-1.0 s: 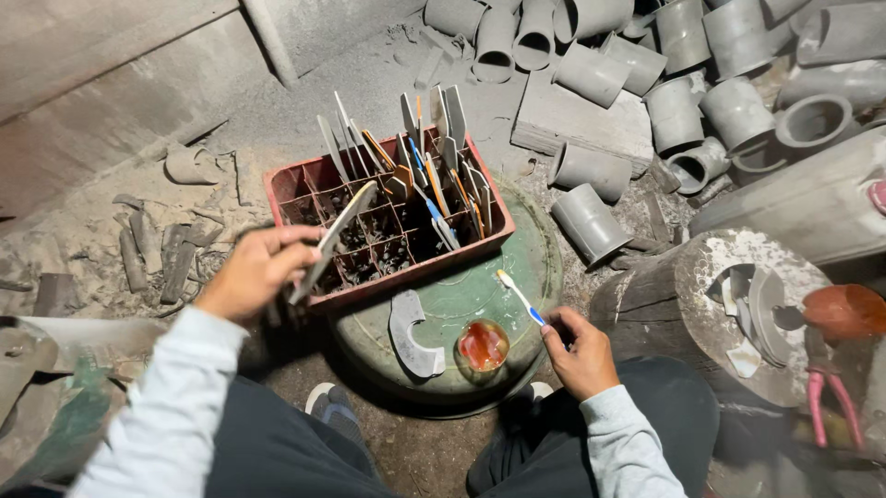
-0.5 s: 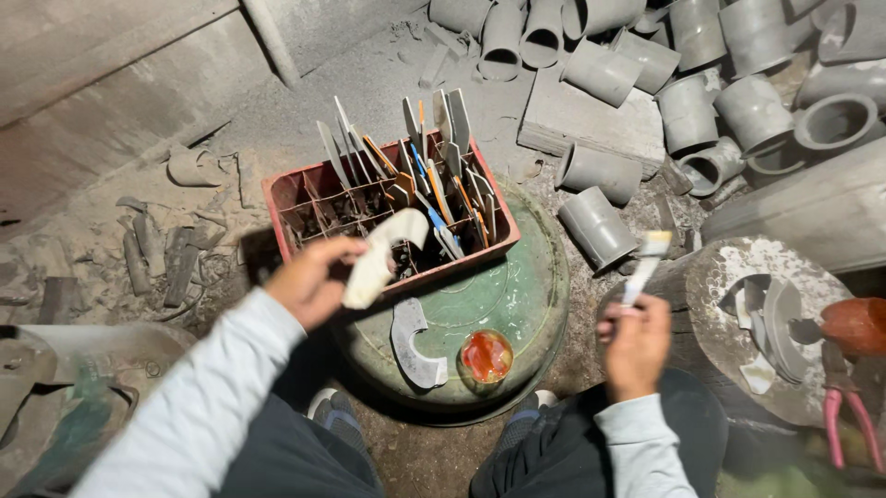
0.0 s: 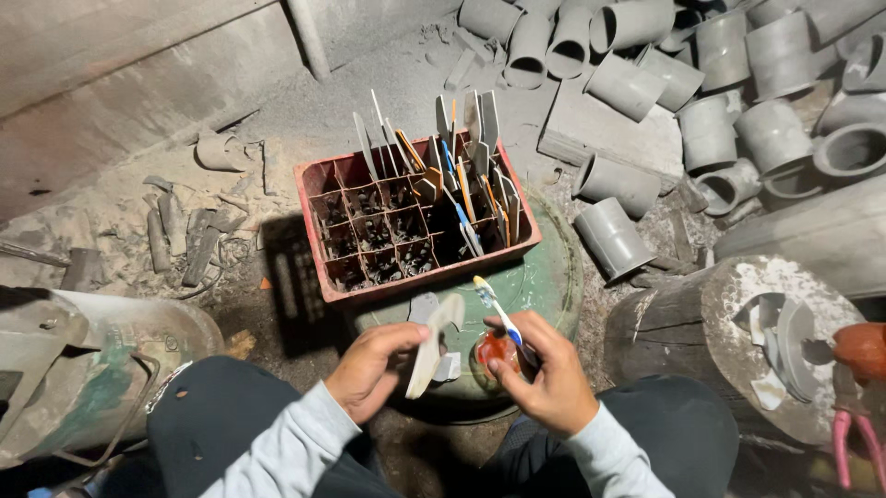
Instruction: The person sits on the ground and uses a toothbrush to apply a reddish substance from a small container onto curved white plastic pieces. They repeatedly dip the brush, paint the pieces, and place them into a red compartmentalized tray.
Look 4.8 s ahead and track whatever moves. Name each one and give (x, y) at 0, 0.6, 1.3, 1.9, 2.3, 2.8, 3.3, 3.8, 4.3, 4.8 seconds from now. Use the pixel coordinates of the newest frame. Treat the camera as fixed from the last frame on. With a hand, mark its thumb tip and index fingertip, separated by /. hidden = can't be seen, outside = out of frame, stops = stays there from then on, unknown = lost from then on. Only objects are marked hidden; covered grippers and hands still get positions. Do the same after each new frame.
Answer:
blue and white toothbrush: (504, 320) (466, 317) (529, 295) (519, 293) (520, 294) (518, 293) (513, 291) (517, 286) (517, 287) (525, 286)
curved white plastic piece: (431, 343) (413, 359) (393, 187) (391, 179) (394, 185) (389, 185) (375, 176) (361, 168) (348, 161) (356, 177)
left hand: (426, 335)/(442, 337) (395, 385)/(401, 351) (377, 165)/(385, 177) (384, 159)/(390, 178) (390, 167)/(376, 172) (369, 204)/(370, 190) (379, 176)/(387, 168) (376, 176)/(377, 172) (386, 202)/(388, 193) (407, 214)/(405, 208)
right hand: (497, 362)/(491, 322) (450, 369)/(449, 327) (501, 328)/(507, 315) (497, 324)/(503, 312) (499, 325)/(505, 313) (499, 324)/(505, 312) (496, 324)/(502, 312) (499, 320)/(503, 305) (501, 321)/(504, 307) (507, 318)/(511, 301)

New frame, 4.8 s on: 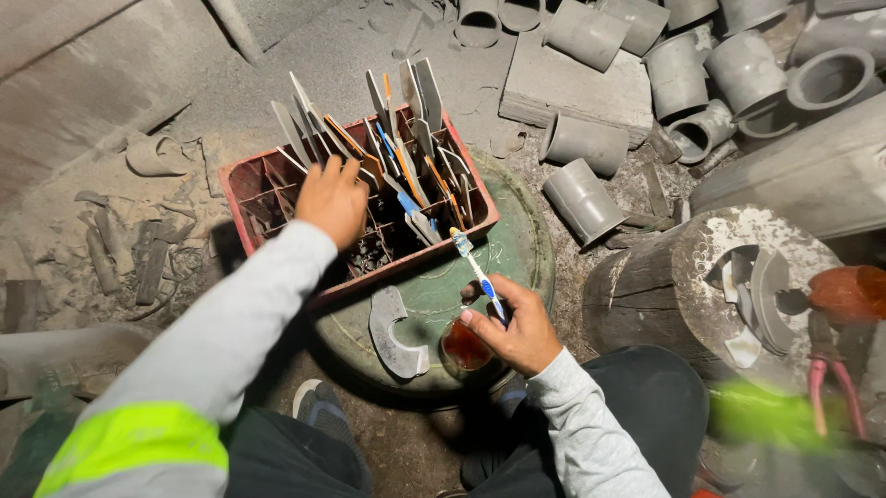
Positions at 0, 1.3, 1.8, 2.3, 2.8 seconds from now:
blue and white toothbrush: (482, 278) (479, 346) (494, 353) (497, 399) (505, 345)
curved grey-white plastic piece: (383, 336) (396, 355) (401, 351) (403, 343) (431, 362)
left hand: (356, 207)/(354, 201) (392, 336)/(411, 337) (379, 348)/(408, 329) (380, 344)/(416, 339) (406, 364)/(445, 366)
right hand: (464, 315)/(469, 295) (500, 365)/(495, 338) (515, 363)/(516, 346) (526, 410)/(525, 394) (517, 373)/(516, 350)

